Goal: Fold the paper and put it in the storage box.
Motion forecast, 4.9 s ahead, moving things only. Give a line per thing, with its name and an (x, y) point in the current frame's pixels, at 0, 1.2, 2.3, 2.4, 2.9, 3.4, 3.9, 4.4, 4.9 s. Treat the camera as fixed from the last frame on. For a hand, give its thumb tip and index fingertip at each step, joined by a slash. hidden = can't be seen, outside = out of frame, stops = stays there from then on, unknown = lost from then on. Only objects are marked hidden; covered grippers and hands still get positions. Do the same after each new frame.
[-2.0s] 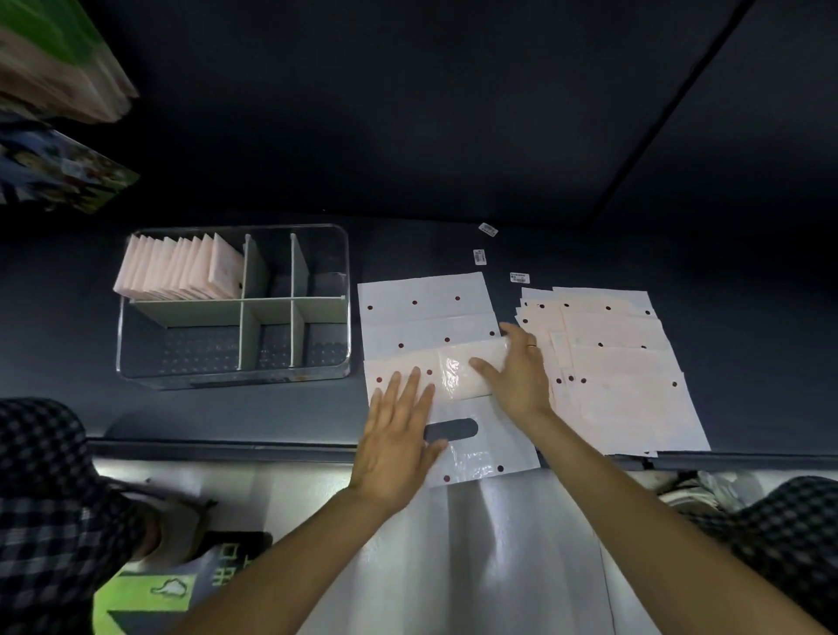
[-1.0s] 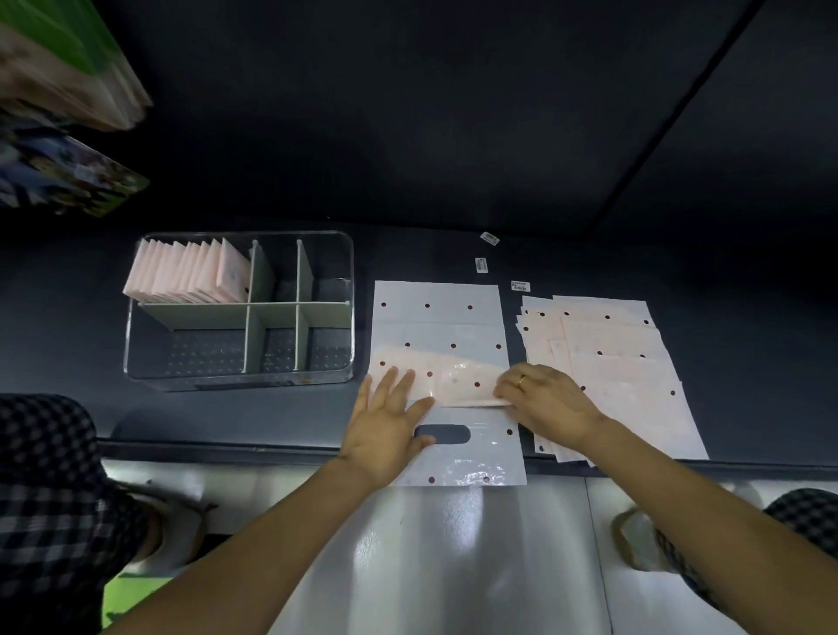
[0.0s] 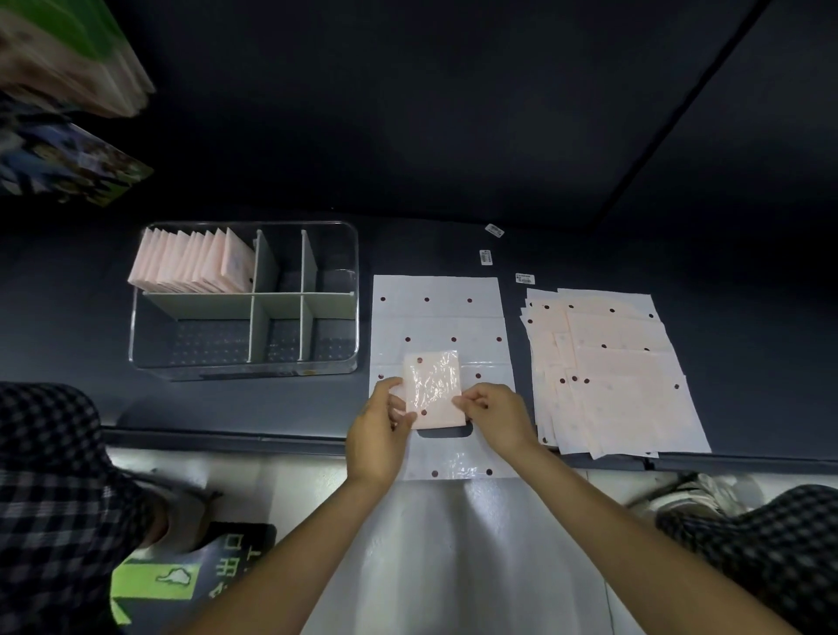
pink dotted paper bag: (433, 389) (430, 394) (292, 294) (283, 277) (270, 244) (253, 243) (238, 253) (244, 257) (244, 257)
pink dotted paper bag: (440, 343) (440, 343) (440, 343) (440, 343) (440, 343) (440, 343) (440, 343) (437, 369) (443, 374)
left hand: (413, 412)/(404, 381) (439, 448)/(433, 405) (256, 276)/(250, 275) (224, 273)/(236, 264) (216, 276)/(241, 275) (210, 279)/(235, 267) (205, 279)/(223, 266) (352, 402)/(370, 377) (394, 465)/(415, 444)
right hand: (455, 397)/(457, 402) (457, 435)/(455, 420) (293, 281)/(304, 285) (282, 262)/(284, 269) (271, 238)/(270, 230) (228, 244)/(253, 260) (219, 238)/(245, 277) (444, 421)/(446, 389) (501, 452)/(491, 449)

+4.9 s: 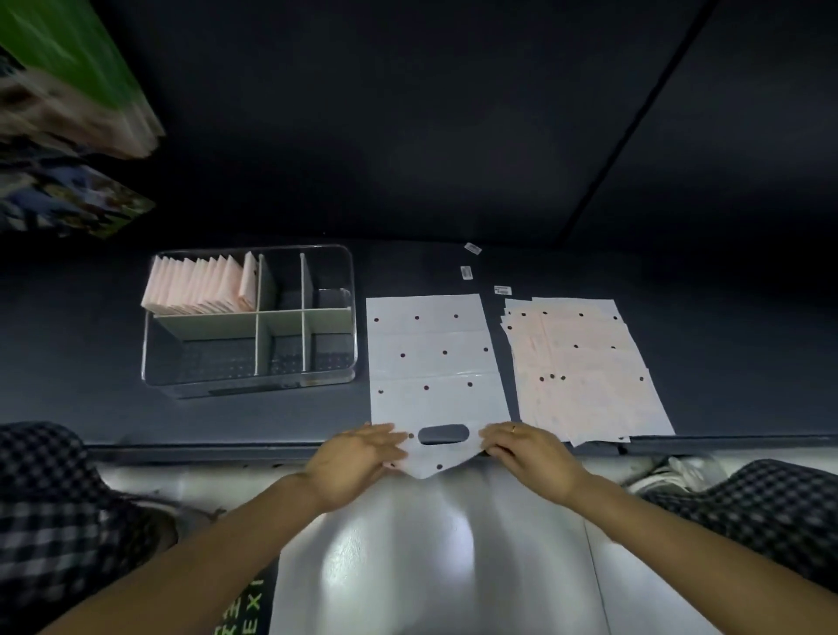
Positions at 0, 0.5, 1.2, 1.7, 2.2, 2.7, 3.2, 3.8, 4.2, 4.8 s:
pink dotted paper bag: (435, 380) (444, 393) (438, 386) (436, 388) (432, 389) (431, 389) (434, 408) (436, 397) stops
left hand: (396, 463)/(413, 443) (396, 338)/(401, 316) (414, 491)/(414, 426) (422, 473)/(420, 411) (426, 473)/(424, 414) (423, 446)/(424, 419) (373, 440)/(394, 414) (380, 409)/(369, 391) (427, 436)/(414, 386) (425, 458)/(428, 405)
right hand: (492, 445)/(483, 444) (482, 358)/(491, 362) (443, 439)/(444, 401) (438, 455)/(436, 408) (479, 468)/(482, 412) (463, 430)/(467, 427) (467, 432)/(471, 438) (427, 444)/(428, 403) (423, 451)/(430, 408) (473, 379)/(472, 358)

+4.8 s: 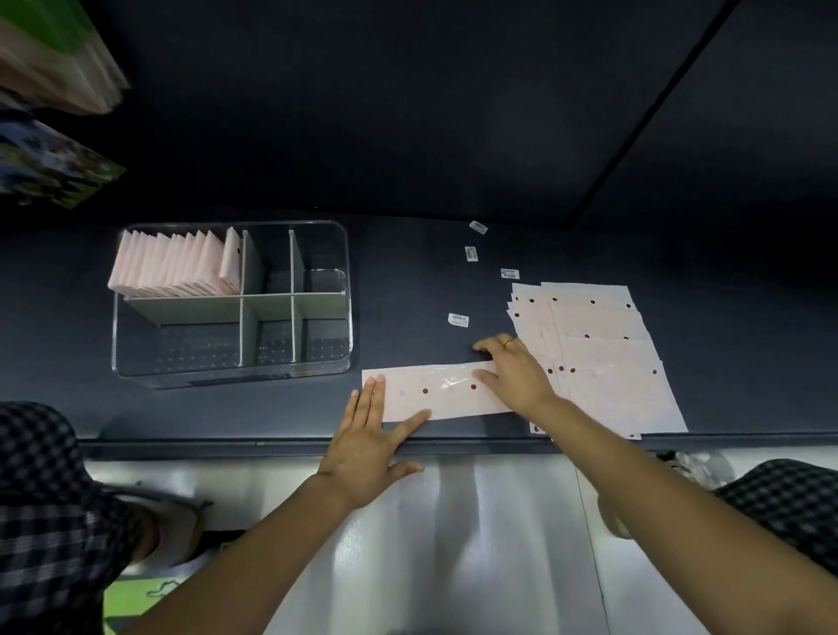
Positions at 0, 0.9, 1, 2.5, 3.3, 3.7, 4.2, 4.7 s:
pink dotted paper bag: (437, 391) (442, 427) (442, 426) (439, 392) (437, 397) (373, 341) (255, 245) (233, 236)
left hand: (424, 456)/(428, 399) (397, 467)/(420, 434) (402, 469)/(421, 437) (442, 485)/(456, 421) (424, 460)/(419, 442) (362, 320)/(366, 317) (201, 279)/(210, 271) (216, 286)/(225, 275)
right hand: (476, 370)/(476, 348) (479, 465)/(456, 426) (469, 486)/(444, 435) (456, 350)/(450, 338) (466, 456)/(465, 451) (378, 336)/(390, 339) (265, 234)/(264, 233) (211, 224)/(247, 238)

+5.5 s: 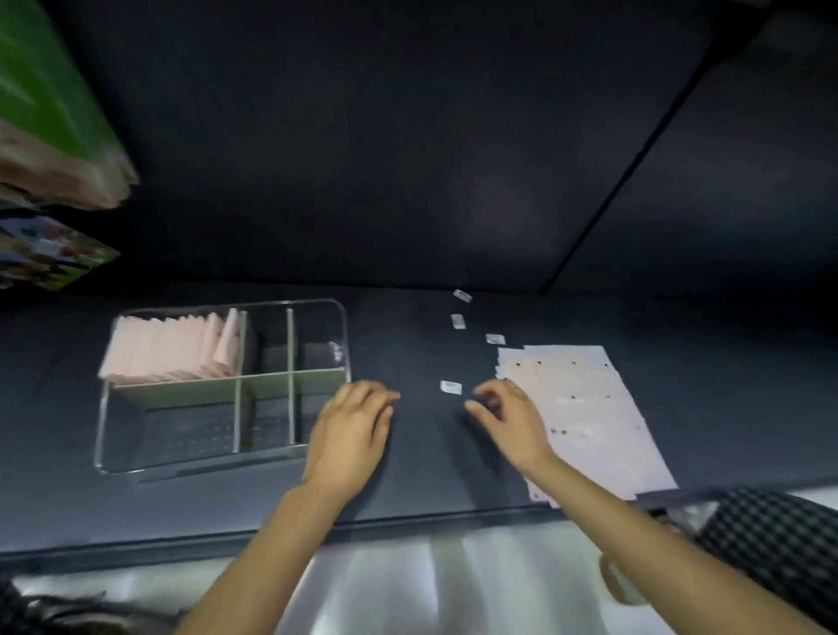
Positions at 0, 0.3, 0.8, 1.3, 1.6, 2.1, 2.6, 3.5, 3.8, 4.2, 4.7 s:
pink dotted paper bag: hidden (592, 429) (594, 427) (519, 429) (462, 466) (451, 452) (448, 459) (446, 459) (445, 450) (440, 438) (438, 436)
left hand: (383, 409)/(390, 401) (367, 467)/(369, 427) (371, 472)/(373, 431) (478, 521)/(471, 449) (432, 496)/(433, 498) (435, 486)/(424, 443) (451, 555)/(448, 489) (450, 527)/(447, 481) (431, 491)/(418, 458) (395, 447)/(387, 462) (464, 479)/(440, 423)
right hand: (466, 404)/(474, 399) (572, 475)/(575, 444) (589, 450)/(582, 439) (482, 470)/(471, 474) (464, 486)/(457, 484) (490, 444)/(504, 459) (493, 451)/(501, 451) (511, 504)/(492, 480) (490, 461)/(482, 458) (478, 418)/(502, 431) (474, 410)/(494, 429)

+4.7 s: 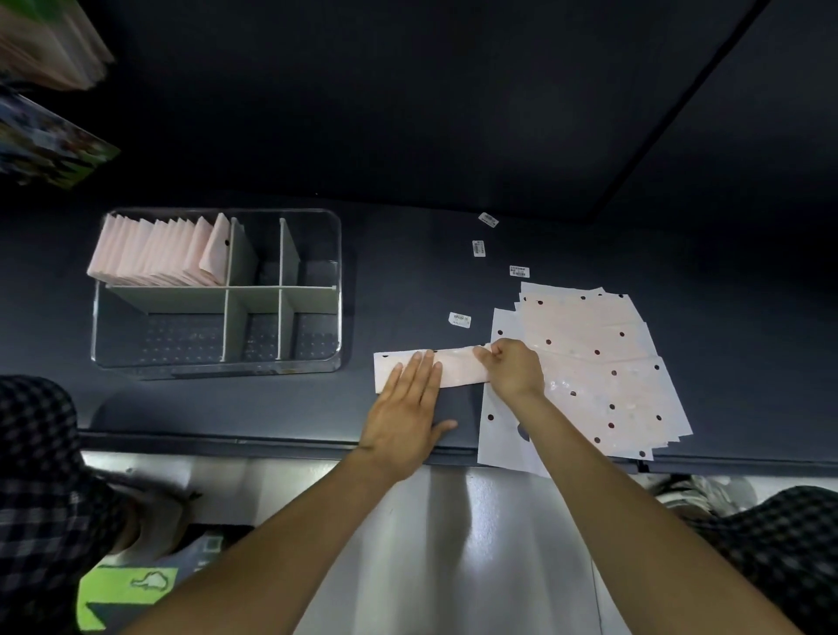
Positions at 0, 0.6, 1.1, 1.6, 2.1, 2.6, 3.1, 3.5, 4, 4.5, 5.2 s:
pink dotted paper bag: (436, 368) (430, 368) (429, 372) (430, 398) (432, 375) (438, 369) (436, 371) (437, 376) (428, 414) (369, 369) (248, 324)
left hand: (456, 414)/(438, 355) (447, 417)/(451, 366) (439, 440)/(431, 382) (427, 483)/(428, 423) (421, 403)/(430, 396) (412, 373)/(409, 369) (462, 459)/(447, 381) (462, 462)/(450, 384) (415, 425)/(401, 416) (343, 385)/(341, 374) (215, 336)/(233, 328)
right hand: (481, 345)/(497, 367) (461, 352)/(459, 339) (462, 388)/(469, 390) (432, 449)/(430, 398) (439, 426)/(434, 395) (447, 368)/(473, 388) (459, 342)/(461, 373) (426, 345)/(419, 337) (430, 400)/(436, 391) (387, 366)/(381, 368) (248, 323)/(263, 329)

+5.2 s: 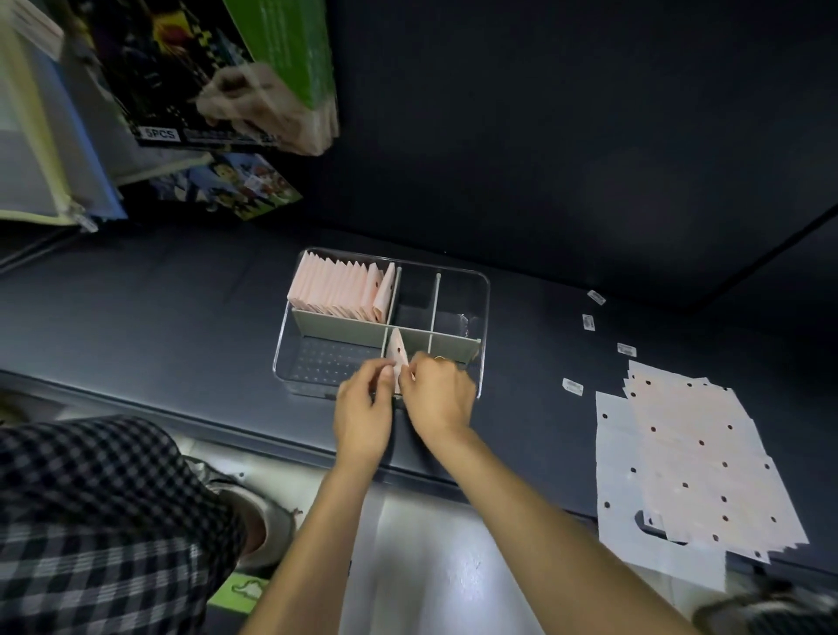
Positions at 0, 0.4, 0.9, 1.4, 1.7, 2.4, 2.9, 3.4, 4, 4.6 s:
pink dotted paper bag: (632, 481) (632, 481) (626, 476) (598, 470) (590, 482) (567, 469) (571, 465) (568, 463) (569, 455) (560, 446)
left hand: (385, 368)/(396, 363) (378, 371)/(377, 369) (514, 443)/(519, 428) (555, 530)/(559, 471) (540, 506)/(530, 449) (556, 565)/(538, 481) (555, 564)/(555, 483) (554, 502)/(549, 468) (535, 464)/(532, 452) (531, 439)/(531, 413)
right hand: (410, 360)/(414, 368) (419, 396)/(418, 384) (626, 573)/(627, 489) (573, 511)/(557, 525) (571, 456)/(603, 466) (534, 427)/(548, 427) (546, 544)/(546, 487) (585, 537)/(594, 507) (608, 475)/(611, 485) (586, 430)/(596, 444)

